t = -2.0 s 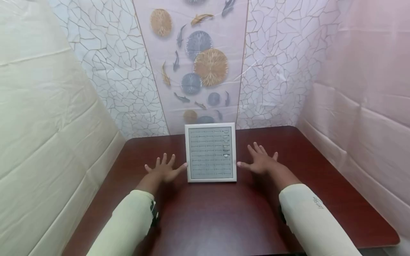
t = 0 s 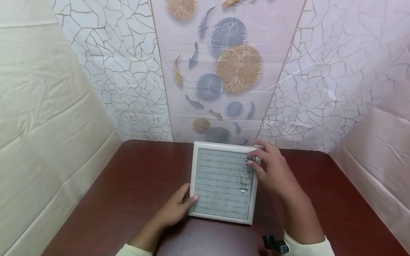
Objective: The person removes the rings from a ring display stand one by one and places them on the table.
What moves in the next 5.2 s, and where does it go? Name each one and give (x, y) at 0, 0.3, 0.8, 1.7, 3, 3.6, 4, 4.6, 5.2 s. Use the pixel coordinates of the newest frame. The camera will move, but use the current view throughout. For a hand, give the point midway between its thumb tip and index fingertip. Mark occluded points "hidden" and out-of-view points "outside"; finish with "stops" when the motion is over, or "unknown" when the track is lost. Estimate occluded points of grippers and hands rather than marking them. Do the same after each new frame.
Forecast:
thin silver ring: (247, 160) (246, 159) (250, 159) (274, 158) (265, 200) stops
right hand: (252, 161) (251, 161) (257, 163) (280, 164) (272, 198) (269, 198) (273, 179) (253, 165) (248, 168)

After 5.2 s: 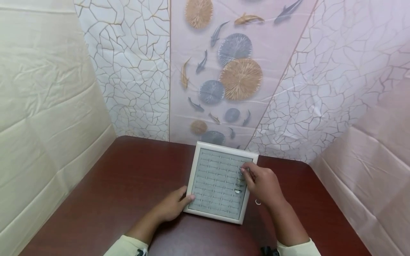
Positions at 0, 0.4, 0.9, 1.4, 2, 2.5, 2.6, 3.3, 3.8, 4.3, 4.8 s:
silver band ring: (242, 169) (242, 169) (242, 169) (245, 168) (248, 168) (256, 174) (257, 176) (261, 199) (260, 206) (258, 208) (259, 209)
right hand: (245, 169) (245, 169) (245, 170) (247, 171) (251, 171) (259, 178) (260, 179) (263, 200) (263, 205) stops

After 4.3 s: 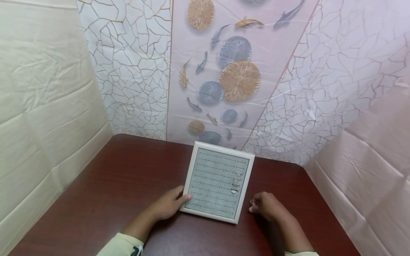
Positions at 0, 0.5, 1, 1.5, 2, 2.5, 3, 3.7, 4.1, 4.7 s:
right hand: (255, 208) (256, 207) (257, 196) (257, 183) (255, 178) (245, 175) (242, 175) (244, 178) (244, 179) (245, 183)

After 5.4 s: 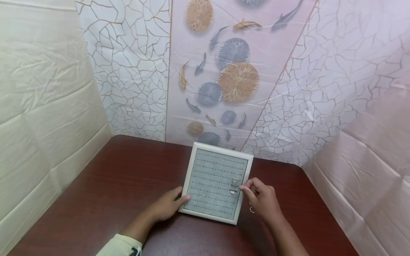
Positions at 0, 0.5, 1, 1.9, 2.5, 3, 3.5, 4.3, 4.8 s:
slim metal ring: (244, 185) (250, 188) (254, 196) (257, 211) (254, 215) stops
right hand: (246, 188) (250, 191) (255, 198) (261, 213) (259, 215) (260, 213) (255, 189) (239, 182) (238, 183)

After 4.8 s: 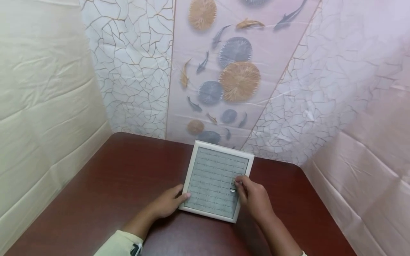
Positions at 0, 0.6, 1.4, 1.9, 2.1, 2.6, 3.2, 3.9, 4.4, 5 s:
gold-toned ring: (235, 181) (235, 185) (238, 188) (237, 187) (238, 187) (239, 189) (246, 191) (252, 202) (256, 219) (255, 221)
right hand: (239, 182) (240, 187) (241, 191) (241, 190) (242, 190) (244, 194) (248, 195) (255, 205) (258, 218) (257, 219)

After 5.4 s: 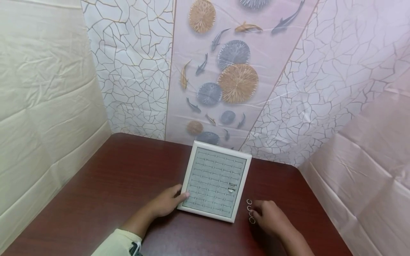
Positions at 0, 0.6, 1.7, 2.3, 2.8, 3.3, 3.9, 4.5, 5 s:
dark patterned ring: (233, 185) (233, 185) (232, 185) (235, 190) (236, 192) (236, 192) (238, 194) (241, 197) (243, 198)
right hand: (254, 212) (243, 195) (234, 189) (237, 191) (238, 194) (238, 194) (239, 195) (242, 198) (244, 198)

